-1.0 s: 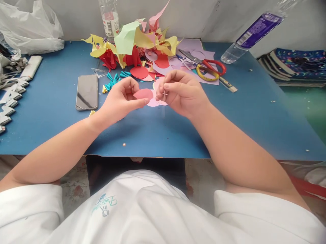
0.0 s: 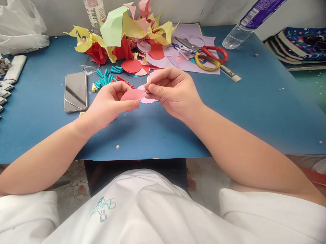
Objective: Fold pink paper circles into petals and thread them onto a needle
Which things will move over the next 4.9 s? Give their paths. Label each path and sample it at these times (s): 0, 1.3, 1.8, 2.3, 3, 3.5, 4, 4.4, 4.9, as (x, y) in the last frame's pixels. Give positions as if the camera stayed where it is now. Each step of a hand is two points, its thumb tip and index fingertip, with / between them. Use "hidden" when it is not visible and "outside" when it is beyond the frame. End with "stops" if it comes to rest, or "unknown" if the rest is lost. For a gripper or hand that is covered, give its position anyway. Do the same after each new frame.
left hand: (146, 104)/(130, 100) (149, 103)/(137, 107) (153, 103)/(138, 109) (153, 108)/(135, 109) (151, 103)/(138, 106) (146, 104)/(137, 106) (148, 103)/(136, 107) (150, 102)/(138, 107) (147, 102)/(138, 107)
right hand: (140, 89)/(153, 84) (132, 100)/(144, 102) (132, 102)/(142, 102) (139, 107)/(142, 104) (141, 101)/(146, 104) (139, 100)/(144, 103) (138, 101)/(143, 103) (134, 97)/(141, 97) (131, 101)/(139, 99)

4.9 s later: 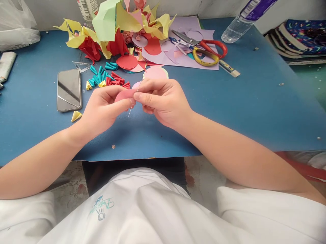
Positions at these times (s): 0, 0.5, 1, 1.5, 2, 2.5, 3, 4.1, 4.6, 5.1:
left hand: (142, 101)/(133, 106) (148, 102)/(130, 107) (149, 100)/(134, 108) (143, 100)/(128, 109) (146, 98)/(133, 106) (147, 101)/(131, 109) (150, 103)/(126, 113) (146, 103)/(133, 106) (143, 108)/(130, 108) (148, 103)/(130, 111)
right hand: (124, 100)/(133, 97) (130, 99)/(135, 97) (129, 101)/(139, 98) (130, 100)/(136, 100) (129, 98)/(132, 96) (132, 97)/(134, 99) (130, 101)/(135, 97) (138, 98)/(133, 90) (136, 103)/(137, 91) (136, 99)/(139, 86)

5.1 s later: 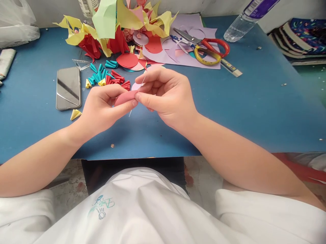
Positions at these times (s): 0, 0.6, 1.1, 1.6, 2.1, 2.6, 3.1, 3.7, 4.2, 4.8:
thin metal needle: (137, 96) (138, 97) (137, 95) (139, 95) (139, 95) (138, 94) (134, 96) (137, 88) (138, 81) (137, 87)
left hand: (148, 102)/(129, 110) (148, 108)/(126, 112) (147, 106)/(119, 113) (151, 107)/(128, 111) (150, 108)/(124, 112) (148, 110)/(126, 112) (147, 106)/(114, 113) (147, 105)/(118, 112) (137, 95)/(122, 109) (141, 100)/(126, 108)
right hand: (135, 98)/(138, 84) (137, 98)/(136, 84) (135, 97)/(136, 82) (138, 98)/(135, 83) (131, 98)/(137, 84) (131, 101)/(137, 87) (128, 103)/(132, 94) (130, 97)/(130, 96) (123, 97)/(129, 95) (133, 98)/(128, 95)

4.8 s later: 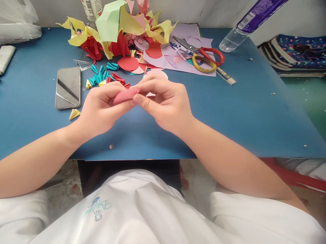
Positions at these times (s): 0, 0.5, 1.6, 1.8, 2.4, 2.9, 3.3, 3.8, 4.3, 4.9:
pink paper circle stack: (125, 96) (125, 97) (126, 100) (127, 101) (126, 100) (127, 100) (129, 102) (131, 99) (133, 97) (134, 91)
thin metal needle: (139, 89) (137, 92) (140, 92) (138, 96) (137, 97) (138, 96) (140, 98) (140, 95) (140, 99) (140, 101)
left hand: (141, 102)/(126, 109) (139, 103)/(125, 108) (133, 106)/(130, 109) (128, 108)/(131, 109) (131, 106)/(130, 108) (129, 105)/(127, 110) (129, 107)/(129, 111) (135, 104)/(132, 109) (137, 106)/(136, 109) (142, 101)/(130, 103)
right hand: (134, 100)/(129, 96) (132, 97)/(130, 99) (133, 100)/(131, 106) (131, 101)/(132, 107) (136, 102)/(129, 105) (135, 102)/(131, 105) (133, 103)/(133, 107) (132, 102)/(133, 106) (132, 104)/(141, 103) (125, 101)/(135, 97)

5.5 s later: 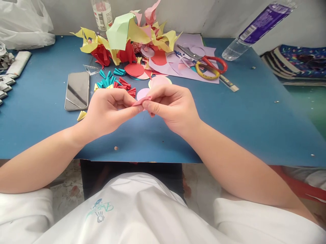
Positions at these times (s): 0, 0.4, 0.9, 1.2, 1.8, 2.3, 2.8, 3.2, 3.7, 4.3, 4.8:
pink paper circle stack: (141, 102) (140, 101) (138, 102) (137, 102) (132, 99) (135, 100) (138, 97) (137, 98) (138, 98) (137, 97) (137, 102)
left hand: (151, 109)/(137, 112) (147, 111)/(135, 109) (147, 109)/(136, 110) (144, 112)/(137, 110) (137, 112)/(138, 96) (140, 111)/(136, 102) (145, 106)/(136, 104) (144, 106)/(131, 107) (141, 106)/(132, 107) (150, 104)/(135, 100) (145, 103)/(138, 99)
right hand: (134, 110)/(147, 106) (131, 105)/(144, 103) (132, 107)/(142, 105) (138, 101)/(141, 102) (140, 92)/(145, 94) (134, 105)/(139, 105) (136, 98)/(144, 104) (136, 100)/(143, 105) (133, 98)/(142, 105) (140, 103)/(142, 104) (133, 105)/(141, 109)

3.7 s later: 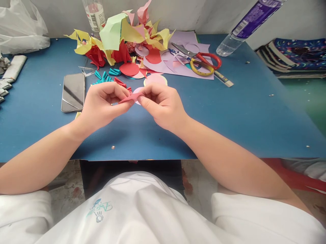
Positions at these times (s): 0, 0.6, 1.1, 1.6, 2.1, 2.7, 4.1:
pink paper circle stack: (132, 98) (130, 96) (131, 101) (131, 106) (132, 104) (132, 105) (134, 95)
left hand: (135, 106)/(126, 106) (142, 102)/(129, 99) (139, 103)/(132, 98) (132, 105)/(136, 101) (131, 105)/(138, 103) (130, 106)/(138, 103) (135, 104)/(132, 93)
right hand: (127, 97)/(137, 104) (133, 102)/(136, 103) (127, 104)/(136, 109) (129, 108)/(137, 111) (130, 110)/(137, 112) (134, 109)/(136, 113) (132, 105)/(148, 94)

